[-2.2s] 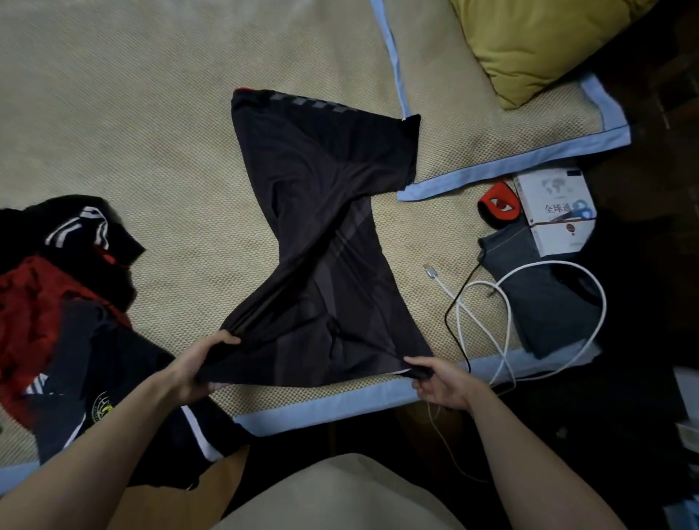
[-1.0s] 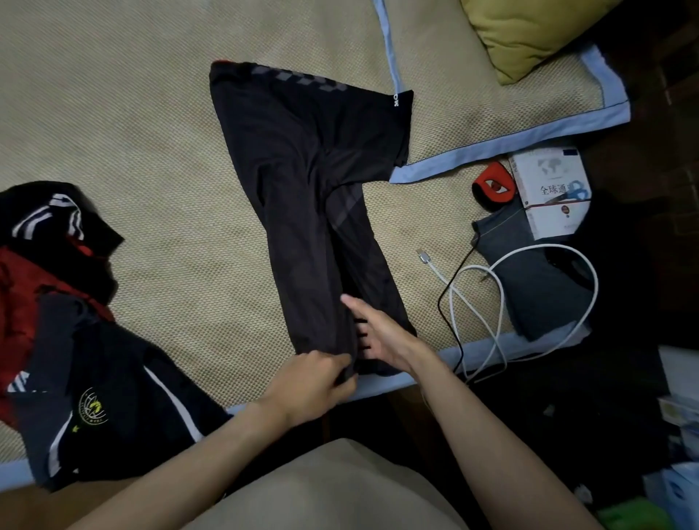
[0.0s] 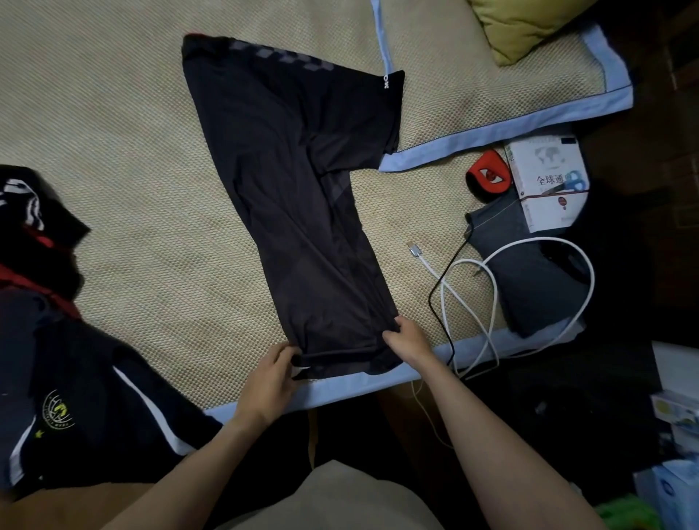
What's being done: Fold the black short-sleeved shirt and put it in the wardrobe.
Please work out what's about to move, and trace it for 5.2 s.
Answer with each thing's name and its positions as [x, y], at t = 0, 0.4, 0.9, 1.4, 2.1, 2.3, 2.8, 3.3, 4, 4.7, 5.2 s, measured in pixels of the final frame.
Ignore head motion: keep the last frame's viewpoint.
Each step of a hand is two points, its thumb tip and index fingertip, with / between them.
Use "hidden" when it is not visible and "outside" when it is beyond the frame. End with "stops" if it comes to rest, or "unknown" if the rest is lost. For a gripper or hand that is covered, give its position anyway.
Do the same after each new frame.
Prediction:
black short-sleeved shirt with red collar: [297, 202] [297, 206] [292, 213] [291, 214] [294, 197] [293, 194] [306, 225] [301, 225] [301, 213] [282, 183] [278, 180]
left hand: [295, 381]/[298, 356] [283, 381]/[275, 382] [279, 437]/[267, 445] [336, 302]/[344, 284] [351, 226]/[353, 225] [344, 225]/[344, 222] [318, 194]/[324, 189] [332, 205]/[341, 195] [279, 153]/[267, 136] [205, 38]/[191, 25] [225, 34]/[220, 35]
right hand: [385, 335]/[380, 332] [382, 325]/[393, 330] [377, 348]/[383, 342] [373, 348]/[371, 349] [384, 346]/[380, 344] [390, 352]/[384, 347] [384, 342]/[385, 351] [399, 348]/[396, 362] [360, 187]/[365, 197] [374, 104]/[378, 105] [367, 103]/[379, 99]

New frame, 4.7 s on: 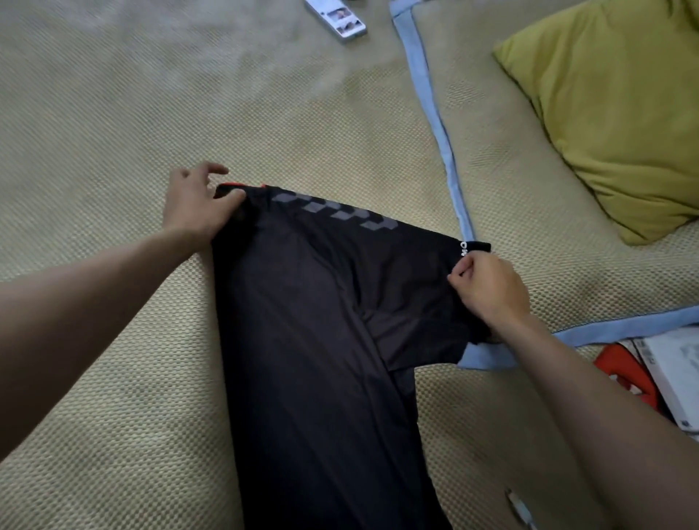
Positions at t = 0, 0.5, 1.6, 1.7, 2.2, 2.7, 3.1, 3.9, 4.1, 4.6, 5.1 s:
black short-sleeved shirt with red collar: [317, 377] [312, 373] [353, 411] [353, 415] [321, 404] [313, 344] [295, 370] [345, 449] [332, 494] outside outside
left hand: [244, 191]/[230, 175] [270, 188]/[263, 186] [398, 301]/[384, 260] [402, 298]/[390, 257] [205, 240]/[199, 247] [213, 150]/[209, 133] [184, 247]/[183, 210] [257, 341]/[252, 328] [234, 378]/[231, 363] outside outside
right hand: [451, 274]/[456, 275] [442, 273]/[462, 273] [447, 262]/[459, 252] [446, 249]/[461, 234] [374, 258]/[381, 268] [333, 195]/[338, 177] [363, 221]/[372, 207] [362, 332]/[371, 316] [382, 369]/[389, 353] outside outside/[430, 508]

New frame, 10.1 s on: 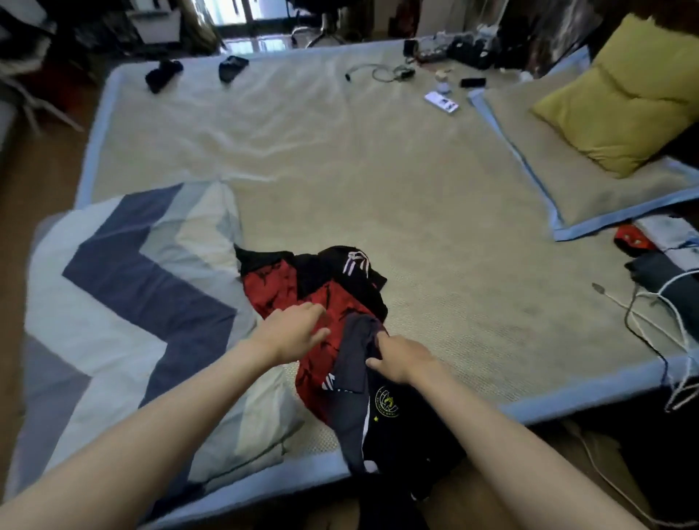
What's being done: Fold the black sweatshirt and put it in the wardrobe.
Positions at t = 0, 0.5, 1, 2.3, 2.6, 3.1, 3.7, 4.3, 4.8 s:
black Vitality jersey with yellow chevron: [391, 415] [392, 405] [389, 407] [489, 399] [521, 337] [669, 227] outside outside outside
left hand: [330, 330]/[323, 318] [336, 378]/[328, 376] [338, 383]/[333, 380] [421, 308]/[434, 310] [417, 200]/[439, 202] [555, 57]/[549, 67] [611, 70]/[572, 85] [652, 2]/[640, 20] [560, 43]/[561, 40]
right hand: [367, 362]/[381, 343] [381, 366]/[383, 358] [379, 374]/[391, 355] [585, 270]/[618, 260] [612, 227]/[638, 216] [605, 174]/[600, 156] [616, 56]/[612, 58] outside outside

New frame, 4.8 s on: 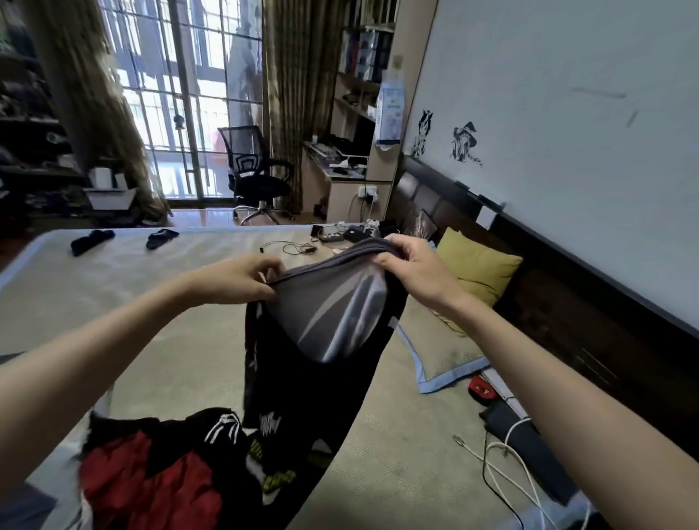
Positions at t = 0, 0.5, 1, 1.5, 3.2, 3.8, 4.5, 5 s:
black Vitality jersey with yellow chevron: [306, 404] [338, 382] [362, 354] [388, 371] outside [354, 488] [323, 470] [331, 471]
left hand: [271, 296]/[281, 290] [266, 241]/[269, 246] [339, 210]/[335, 226] [321, 224]/[330, 240] outside/[405, 523] [313, 435]/[307, 445] [278, 370]/[272, 373] [356, 411]/[349, 394]
right hand: [374, 255]/[368, 257] [407, 255]/[394, 264] [415, 263]/[412, 266] [413, 245]/[409, 255] outside [375, 430]/[377, 430] [337, 362]/[350, 371] [385, 389]/[388, 391]

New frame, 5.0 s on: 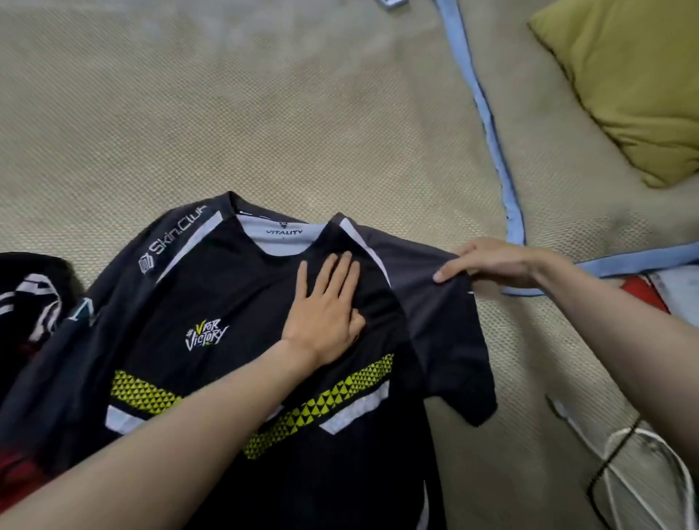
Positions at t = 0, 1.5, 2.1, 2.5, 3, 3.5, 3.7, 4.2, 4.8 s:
black Vitality jersey with yellow chevron: [268, 432] [267, 418] [255, 422] [243, 428] [227, 439] [147, 508] [213, 491] [344, 418] [347, 407]
left hand: [356, 310]/[351, 265] [212, 180]/[209, 183] [103, 294]/[81, 301] [52, 333]/[37, 325] outside outside [156, 203]/[176, 217] [319, 232]/[326, 194] [319, 188]/[310, 187]
right hand: [433, 282]/[440, 285] [334, 193]/[339, 199] [211, 231]/[198, 200] [83, 267]/[89, 256] [28, 242]/[26, 218] outside [214, 285]/[204, 282] [489, 324]/[487, 321] [533, 312]/[522, 309]

